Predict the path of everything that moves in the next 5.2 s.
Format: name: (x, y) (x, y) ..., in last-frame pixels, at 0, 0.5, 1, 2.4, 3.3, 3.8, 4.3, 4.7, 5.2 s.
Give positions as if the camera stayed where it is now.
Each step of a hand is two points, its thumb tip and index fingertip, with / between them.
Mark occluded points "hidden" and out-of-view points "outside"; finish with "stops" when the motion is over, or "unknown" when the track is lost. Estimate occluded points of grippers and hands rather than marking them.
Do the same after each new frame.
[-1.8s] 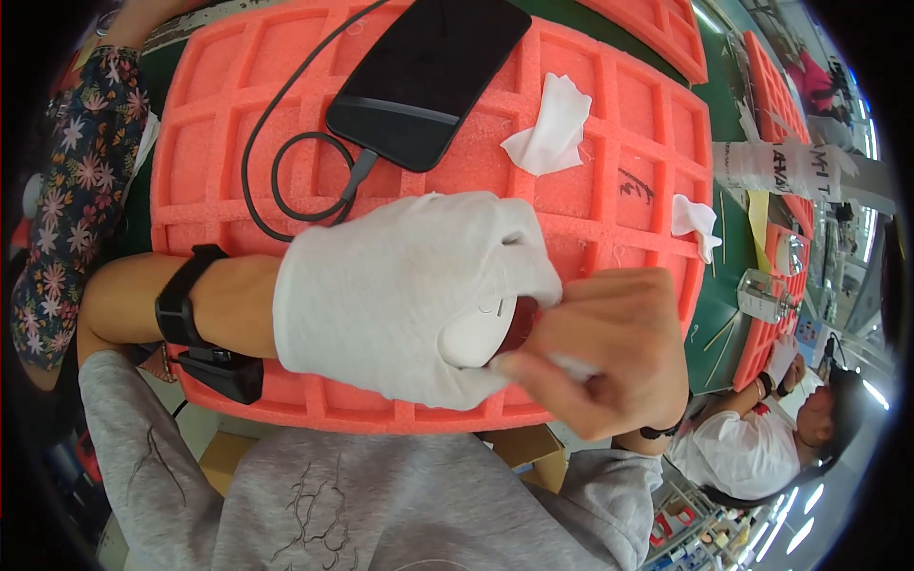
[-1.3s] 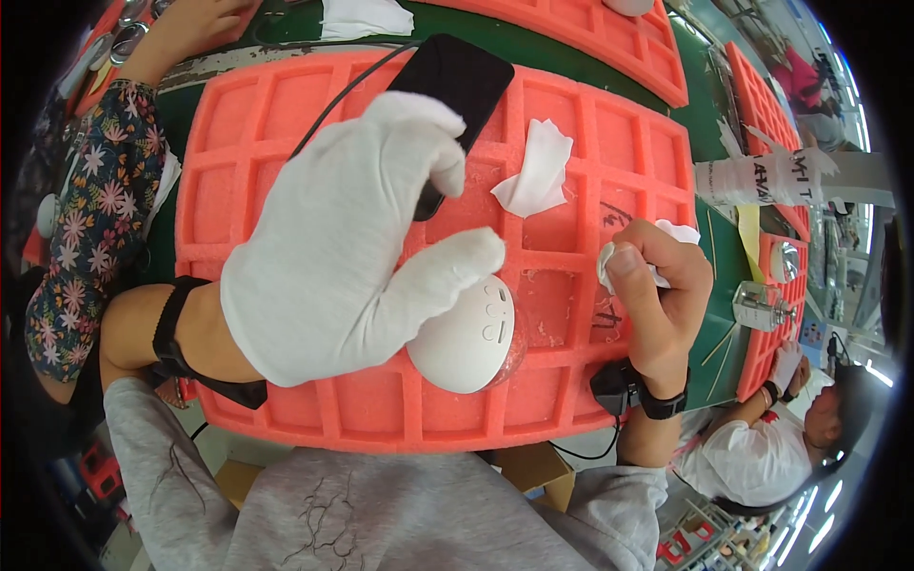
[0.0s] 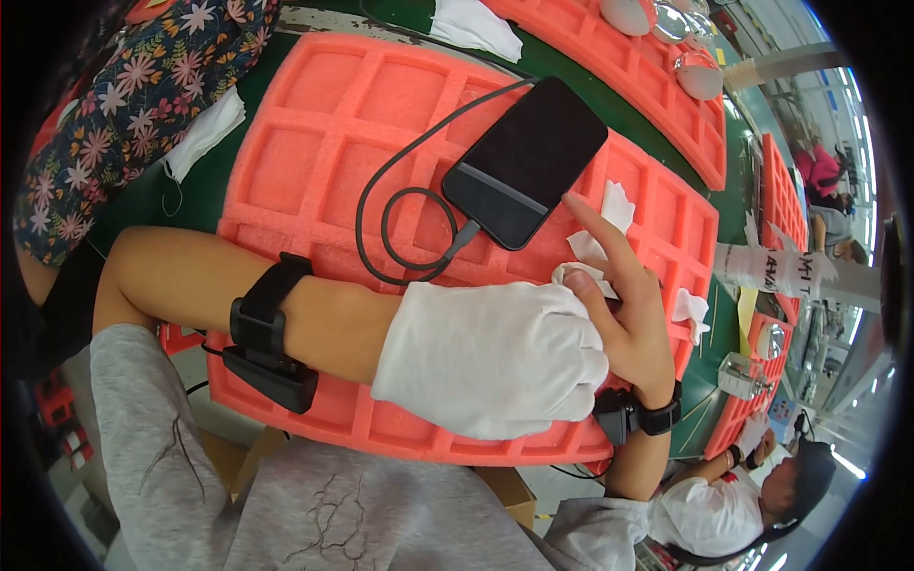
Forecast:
black smartphone with charging cable: (526, 161) (526, 161) (526, 161) (538, 161) (540, 143) (537, 142) (536, 147) (535, 154) (581, 170)
small white wiping cloth: (580, 278) (577, 273) (581, 273) (589, 263) (589, 239) (586, 236) (587, 240) (585, 244) (617, 314)
left hand: (528, 399)/(534, 383) (534, 401)/(540, 385) (584, 162)/(586, 150) (503, 94)/(517, 104) (512, 82)/(518, 93) (517, 86)/(519, 93) (515, 89)/(512, 94) (516, 91)/(510, 96) (562, 263)/(611, 200)
right hand: (572, 279)/(573, 205) (564, 275)/(558, 208) (578, 264)/(600, 188) (578, 259)/(597, 178) (583, 232)/(602, 165) (580, 226)/(598, 164) (578, 232)/(594, 168) (578, 239)/(592, 175) (621, 294)/(619, 284)

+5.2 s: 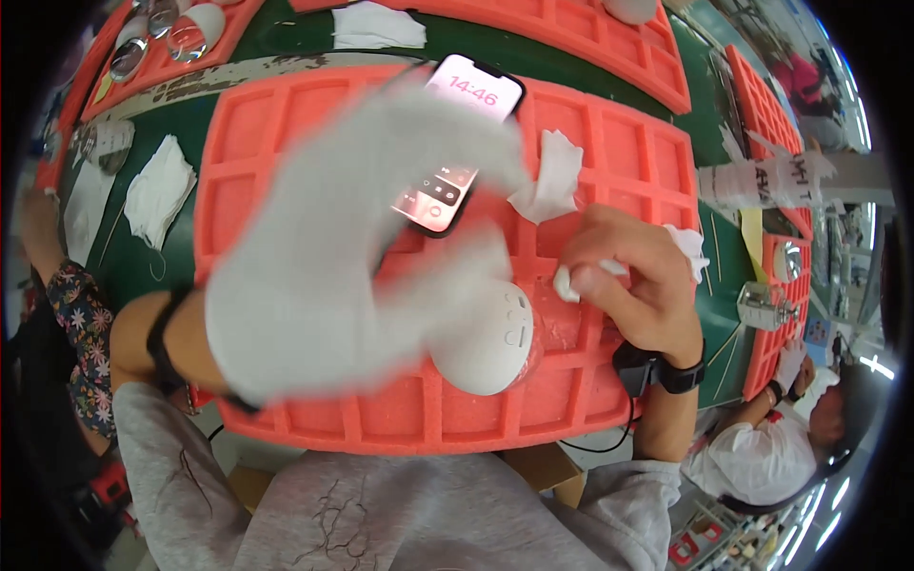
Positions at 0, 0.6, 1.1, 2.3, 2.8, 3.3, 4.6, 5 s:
white round speaker with clear dome: (487, 340) (481, 363) (485, 342) stops
small white wiping cloth: (576, 281) (548, 378) (574, 327) (526, 252) (530, 252) (540, 249) (527, 259) (521, 259)
left hand: (469, 247)/(501, 163) (489, 388)/(547, 318) (443, 183)/(465, 116) (418, 70)/(406, 69) (409, 94)/(410, 79) (407, 121)/(407, 111) (420, 117)/(420, 90) (412, 115)/(420, 87)
right hand: (574, 258)/(570, 248) (537, 378)/(562, 358) (548, 340)/(550, 310) (551, 239)/(523, 144) (553, 240)/(526, 145) (556, 239)/(538, 140) (548, 246)/(532, 140) (549, 246)/(520, 141)

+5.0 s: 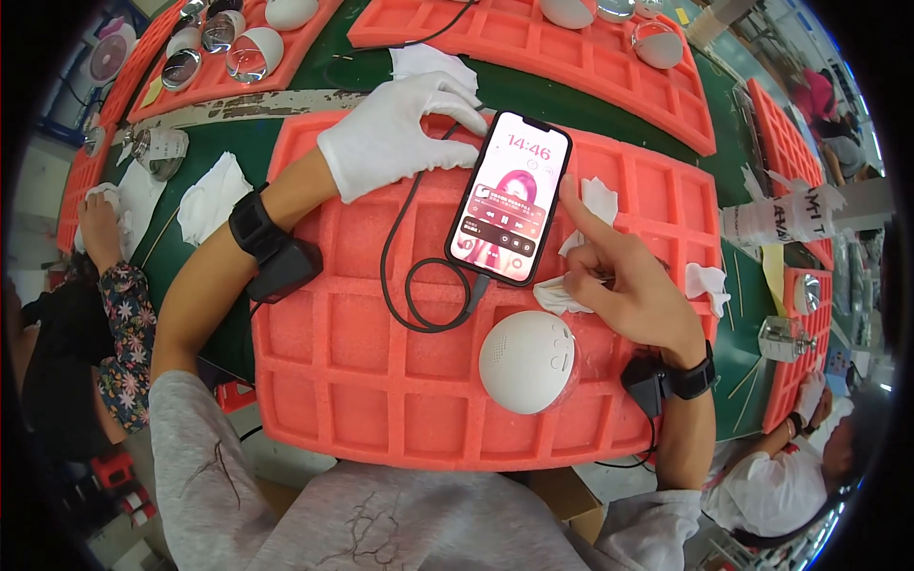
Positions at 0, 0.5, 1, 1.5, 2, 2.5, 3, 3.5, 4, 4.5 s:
white round speaker with clear dome: (530, 361) (530, 361) (530, 361) (515, 371) stops
small white wiping cloth: (560, 294) (556, 292) (612, 284) (590, 375) (577, 397) (591, 375) (587, 389) (568, 417) (566, 415) (582, 350)
thin wooden stick: hidden hidden hidden hidden hidden hidden hidden (668, 325) (637, 328) (607, 329)
left hand: (469, 160)/(476, 134) (461, 154)/(470, 130) (500, 363)/(559, 276) (509, 428)/(570, 336) (516, 393)/(574, 341) (521, 390)/(580, 341) (519, 387)/(580, 338) (524, 401)/(574, 333) (525, 398)/(583, 335) (509, 420)/(568, 340)
right hand: (584, 283)/(562, 188) (581, 279)/(560, 190) (621, 276)/(614, 268) (576, 375)/(593, 364) (562, 391)/(595, 385) (569, 373)/(603, 376) (564, 382)/(605, 387) (563, 385)/(603, 392) (564, 387)/(597, 392) (588, 352)/(589, 338)

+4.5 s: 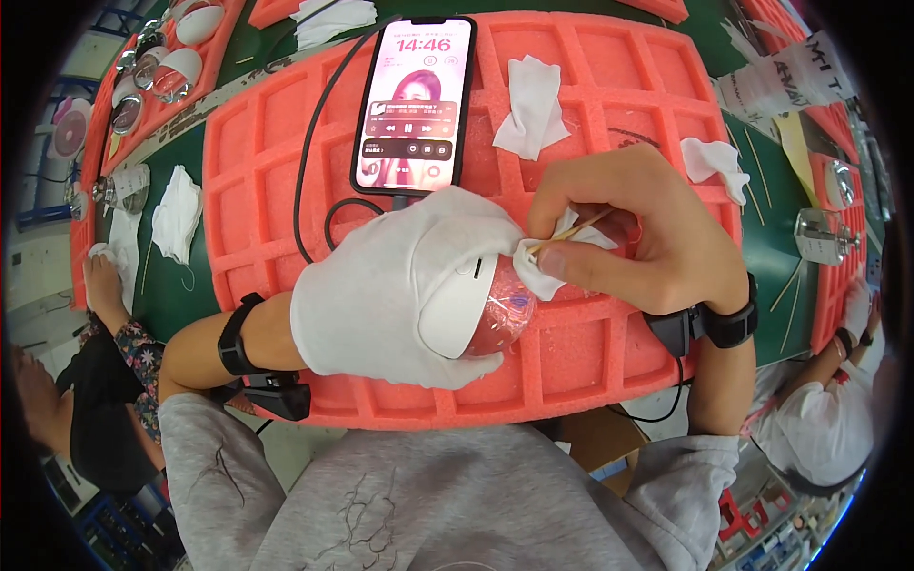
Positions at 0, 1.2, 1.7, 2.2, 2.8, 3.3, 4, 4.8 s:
white round speaker with clear dome: (474, 305) (461, 282) (455, 282) (467, 297) (488, 295) (487, 300) (480, 309) (477, 309)
small white wiping cloth: (550, 261) (498, 188) (540, 169) stops
thin wooden stick: (578, 228) (546, 150) (621, 143) (699, 141) (693, 237) (698, 297) (696, 285) (703, 313)
left hand: (480, 362)/(524, 251) (436, 282)/(454, 247) (465, 304)/(500, 268) (492, 339)/(524, 260) (496, 335)/(510, 255) (496, 343)/(516, 253) (491, 348)/(521, 278) (490, 349)/(520, 281)
right hand: (558, 262)/(556, 244) (529, 188)/(534, 164) (571, 122)/(537, 90) (555, 171)/(513, 187) (538, 256)/(539, 269) (523, 340)/(534, 316) (527, 320)/(530, 313) (511, 342)/(517, 315)

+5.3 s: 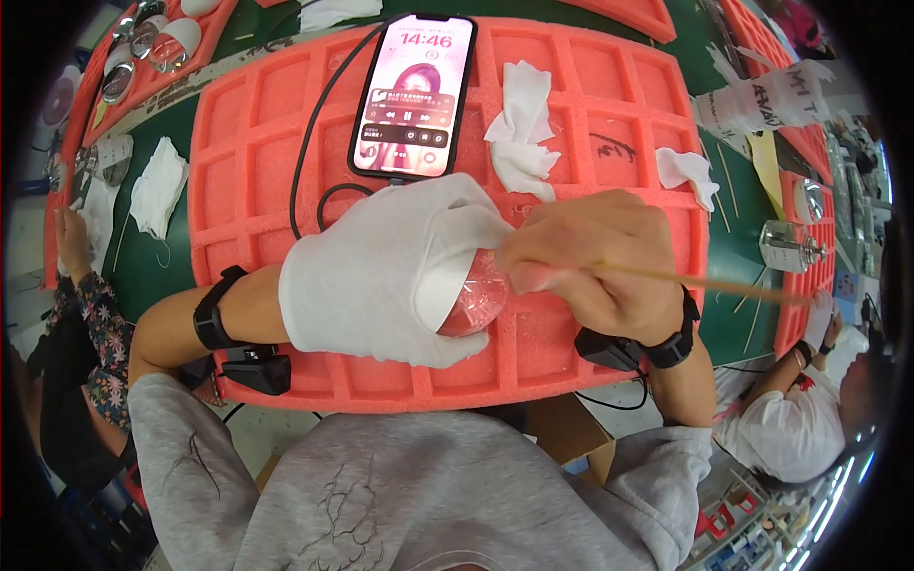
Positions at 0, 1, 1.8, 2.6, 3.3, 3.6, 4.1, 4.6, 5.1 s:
thin wooden stick: (668, 278) (472, 335) (478, 336) (471, 340) (487, 335) stops
left hand: (469, 331)/(500, 265) (452, 311)/(513, 264) (454, 320)/(508, 276) (450, 310)/(507, 283) (454, 318)/(508, 289) (455, 325)/(509, 290) (455, 316)/(506, 286) (455, 321)/(513, 283) (455, 323)/(513, 282)
right hand: (522, 275)/(512, 254) (488, 345)/(478, 342) (485, 354)/(470, 346) (487, 347)/(467, 368) (498, 336)/(470, 365) (497, 333)/(469, 360) (487, 349)/(467, 347) (498, 327)/(464, 354) (497, 333)/(460, 353)

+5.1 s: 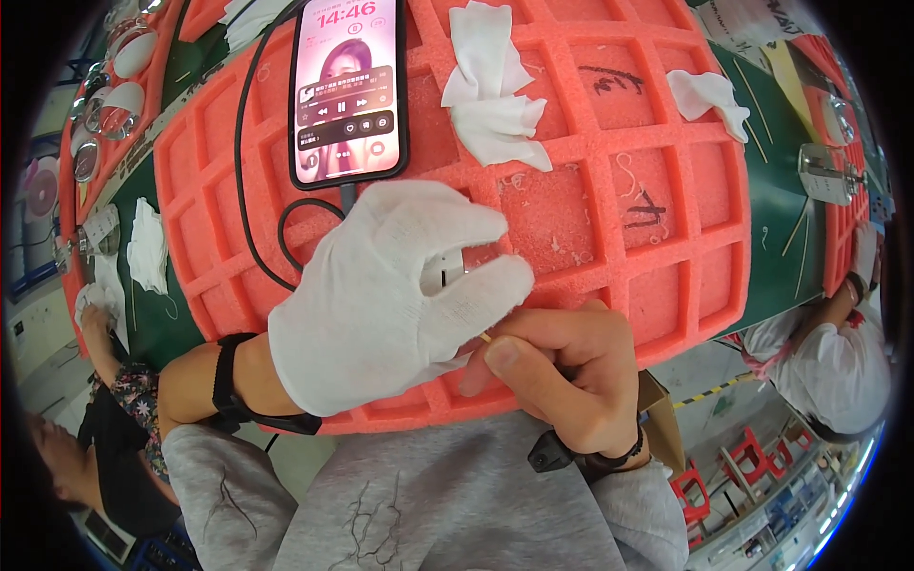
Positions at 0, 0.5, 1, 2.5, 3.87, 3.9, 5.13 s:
white round speaker with clear dome: (454, 283) (454, 291) (452, 287) (436, 287) (441, 290) (440, 290) (437, 283)
thin wooden stick: (487, 338) (490, 340) (492, 342) (472, 334) (481, 333) (480, 334) (469, 318)
left hand: (464, 324)/(517, 275) (463, 322)/(518, 280) (464, 325)/(517, 276) (458, 324)/(508, 274) (479, 352)/(496, 258) (481, 351)/(495, 256) (480, 337)/(497, 259)
right hand: (504, 343)/(467, 368) (500, 345)/(467, 373) (505, 347)/(465, 373) (490, 348)/(466, 388) (490, 344)/(469, 386) (489, 341)/(467, 384) (492, 335)/(466, 378)

